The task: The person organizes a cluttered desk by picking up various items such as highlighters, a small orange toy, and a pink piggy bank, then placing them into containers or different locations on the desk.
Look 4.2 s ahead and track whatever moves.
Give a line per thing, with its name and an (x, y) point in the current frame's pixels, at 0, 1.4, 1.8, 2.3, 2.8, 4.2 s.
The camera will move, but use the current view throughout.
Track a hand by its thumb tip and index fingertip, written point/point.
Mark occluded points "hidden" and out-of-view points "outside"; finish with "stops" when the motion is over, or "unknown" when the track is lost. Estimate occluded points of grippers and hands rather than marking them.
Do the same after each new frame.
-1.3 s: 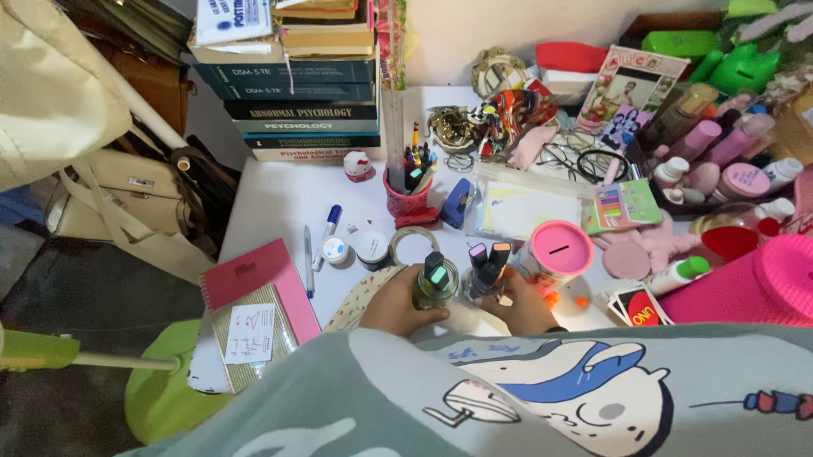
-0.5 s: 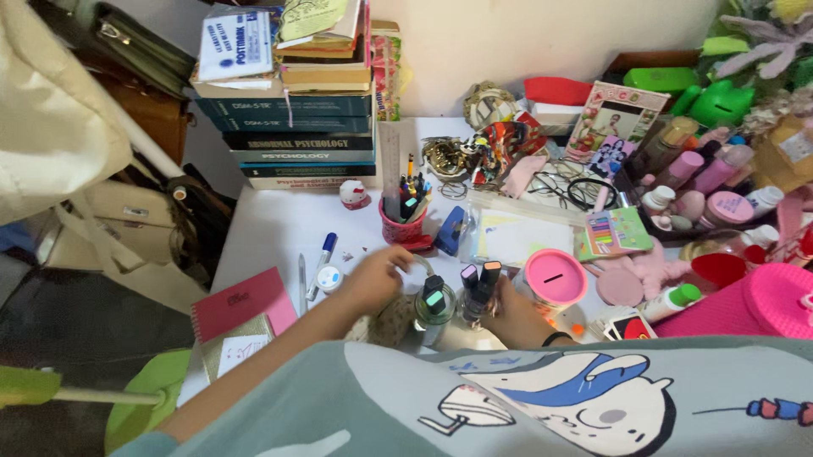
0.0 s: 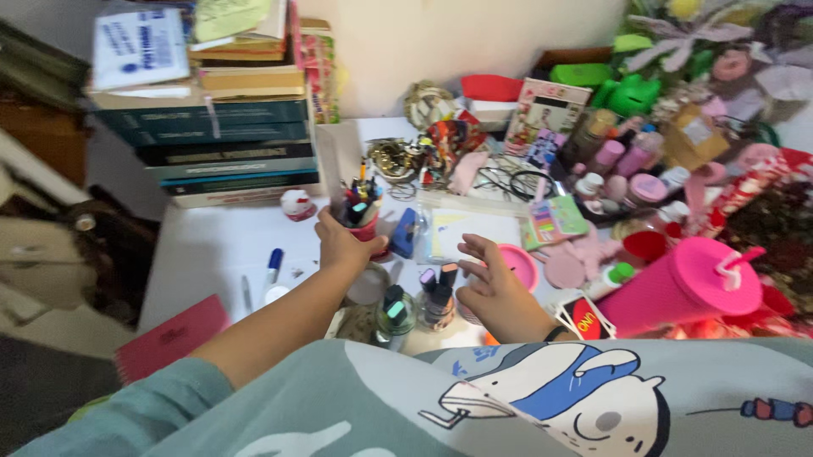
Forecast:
pink mesh pen holder with pens: (360, 223) (283, 222) (245, 214) (215, 221) stops
small white and red figurine: (297, 204) (297, 204) (297, 204) (297, 204) (274, 199) hidden
left hand: (385, 240)/(326, 210) (288, 216)/(258, 190) (250, 205)/(209, 188) (229, 210)/(174, 213) (284, 223)/(275, 187) (382, 163)/(357, 136)
right hand: (462, 296)/(464, 242) (460, 285)/(463, 243) (452, 286)/(450, 245) (451, 288)/(451, 253) (451, 289)/(445, 262) (507, 253)/(499, 235)

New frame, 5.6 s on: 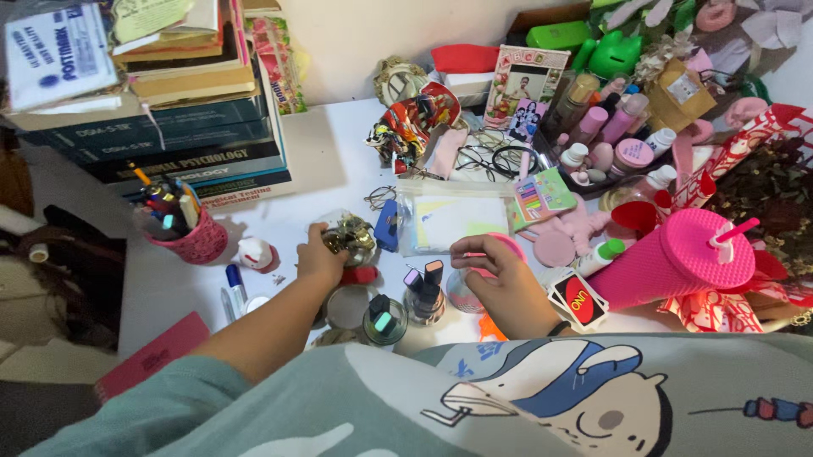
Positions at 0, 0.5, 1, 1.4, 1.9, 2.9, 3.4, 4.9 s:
glass jar with green highlighters: (382, 321) (382, 321) (385, 326) (380, 333) (386, 326) (319, 204) (302, 154) (320, 168)
glass jar with purple and orange highlighters: (423, 297) (423, 297) (429, 291) (428, 293) (430, 291) (428, 289) (424, 291) (420, 271)
left hand: (347, 255)/(322, 225) (333, 282)/(312, 241) (381, 374)/(365, 315) (399, 370)/(375, 313) (397, 364)/(382, 315) (351, 229)/(328, 206) (327, 167)/(306, 157) (297, 360)/(221, 338)
right hand: (466, 275)/(456, 252) (441, 320)/(437, 271) (421, 328)/(427, 296) (420, 328)/(422, 297) (424, 325)/(425, 296) (420, 316)/(421, 287) (416, 318)/(427, 291) (360, 183)/(370, 132)

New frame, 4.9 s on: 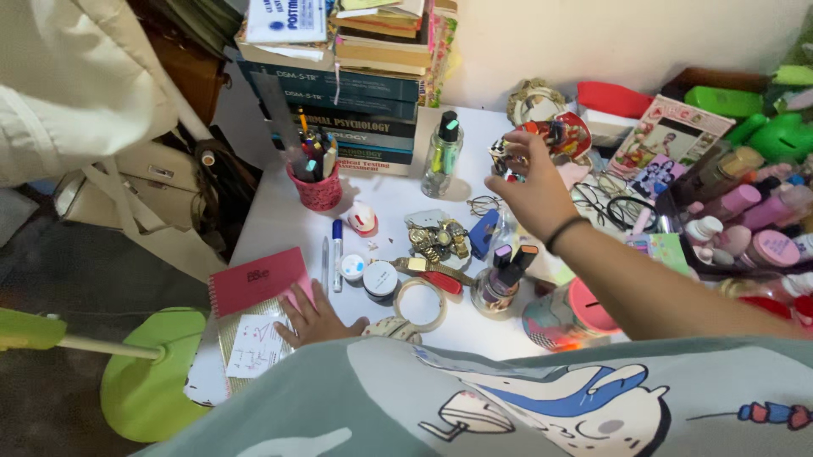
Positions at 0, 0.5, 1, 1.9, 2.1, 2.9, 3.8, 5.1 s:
glass jar with green highlighters: (440, 163) (440, 163) (444, 158) (451, 122) (450, 115) (444, 103) (439, 89) (439, 89)
left hand: (366, 324)/(312, 280) (381, 314)/(324, 250) (387, 309)/(326, 241) (337, 288)/(330, 258) (341, 287)/(332, 254) (368, 255)/(359, 209) (370, 259)/(358, 209) (515, 323)/(496, 267)
right hand: (487, 183)/(509, 140) (447, 171)/(470, 146) (430, 178)/(448, 158) (441, 142)/(464, 126) (439, 138)/(462, 120) (431, 131)/(449, 124) (434, 158)/(450, 144) (582, 302)/(594, 258)

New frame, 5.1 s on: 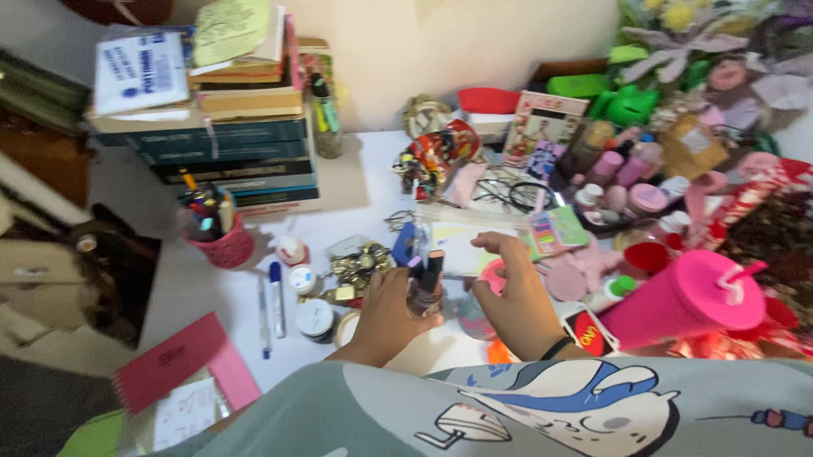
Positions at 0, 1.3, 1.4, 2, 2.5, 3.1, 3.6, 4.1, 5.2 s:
pink mesh pen holder with pens: (224, 241) (224, 241) (224, 241) (224, 241) (224, 241) (224, 241) (223, 218) (225, 237) (216, 234)
glass jar with purple and orange highlighters: (424, 289) (364, 199) (369, 190) (351, 167) (345, 153) (337, 149) stops
left hand: (437, 322)/(409, 273) (382, 224)/(352, 199) (372, 216)/(350, 187) (322, 242)/(316, 224) (302, 248)/(301, 238) (270, 252)/(240, 252) (257, 214)/(197, 225) (236, 245)/(192, 204) (232, 236)/(176, 213)
right hand: (479, 286)/(478, 244) (375, 242)/(379, 199) (368, 227)/(375, 182) (348, 196)/(359, 172) (334, 171)/(346, 142) (342, 187)/(359, 163) (374, 250)/(379, 222) (397, 303)/(403, 271) (416, 343)/(425, 313)

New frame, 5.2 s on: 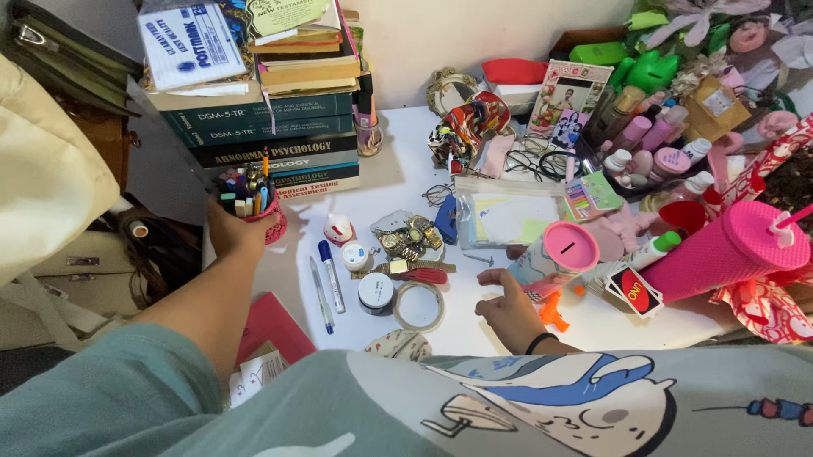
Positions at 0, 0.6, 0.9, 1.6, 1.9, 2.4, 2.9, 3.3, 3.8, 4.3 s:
cylindrical coin bank with pink lid: (554, 258) (554, 258) (554, 258) (554, 258) (554, 258) (554, 258) (554, 258) (571, 253) (528, 220) (501, 131)
left hand: (277, 217)/(219, 195) (270, 213)/(220, 199) (252, 219)/(220, 201) (240, 206)/(234, 209) (282, 237)/(268, 233) (364, 264)/(352, 251) (427, 263)/(422, 253) (455, 264)/(449, 253) (459, 223)/(453, 221) (440, 154)/(441, 155)
right hand: (479, 311)/(482, 283) (481, 317)/(481, 291) (481, 320)/(481, 293) (478, 324)/(475, 302) (477, 322)/(472, 303) (485, 318)/(479, 299) (531, 294)/(564, 274) (547, 275)/(567, 231) (510, 249)/(514, 199) (497, 142)/(498, 119)

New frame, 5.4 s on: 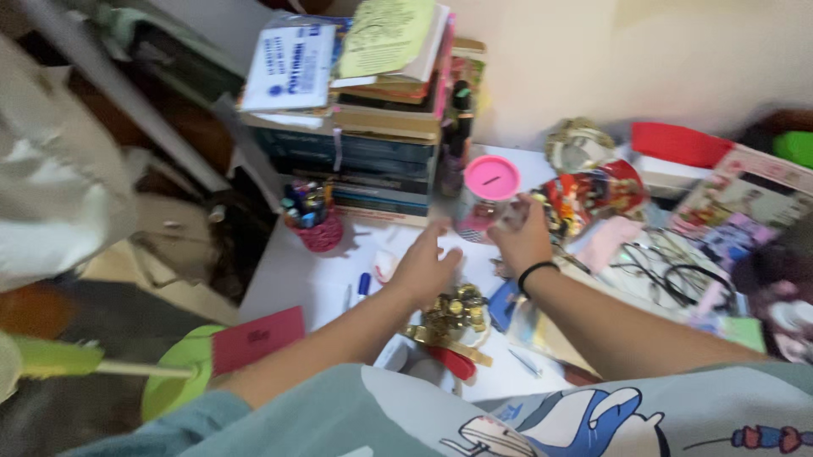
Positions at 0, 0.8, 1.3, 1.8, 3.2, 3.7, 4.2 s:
cylindrical coin bank with pink lid: (485, 198) (498, 160) (495, 133) (487, 108) (489, 125) stops
white marker with blue cap: (363, 287) (363, 287) (363, 287) (363, 287) (363, 287) (374, 299) (377, 310)
clear ballpoint pen: (347, 298) (347, 298) (347, 298) (347, 298) (347, 298) (367, 305) (369, 319)
left hand: (459, 253)/(441, 226) (507, 158)/(512, 184) (498, 128)/(497, 156) (494, 102)/(498, 125) (352, 324)/(336, 299) (363, 329)/(358, 322) (364, 354)/(359, 337)
right hand: (487, 228)/(518, 194) (549, 377)/(555, 341) (572, 336)/(570, 305) (562, 327)/(557, 301) (525, 443)/(517, 417) (564, 439)/(560, 413) (641, 359)/(647, 350)

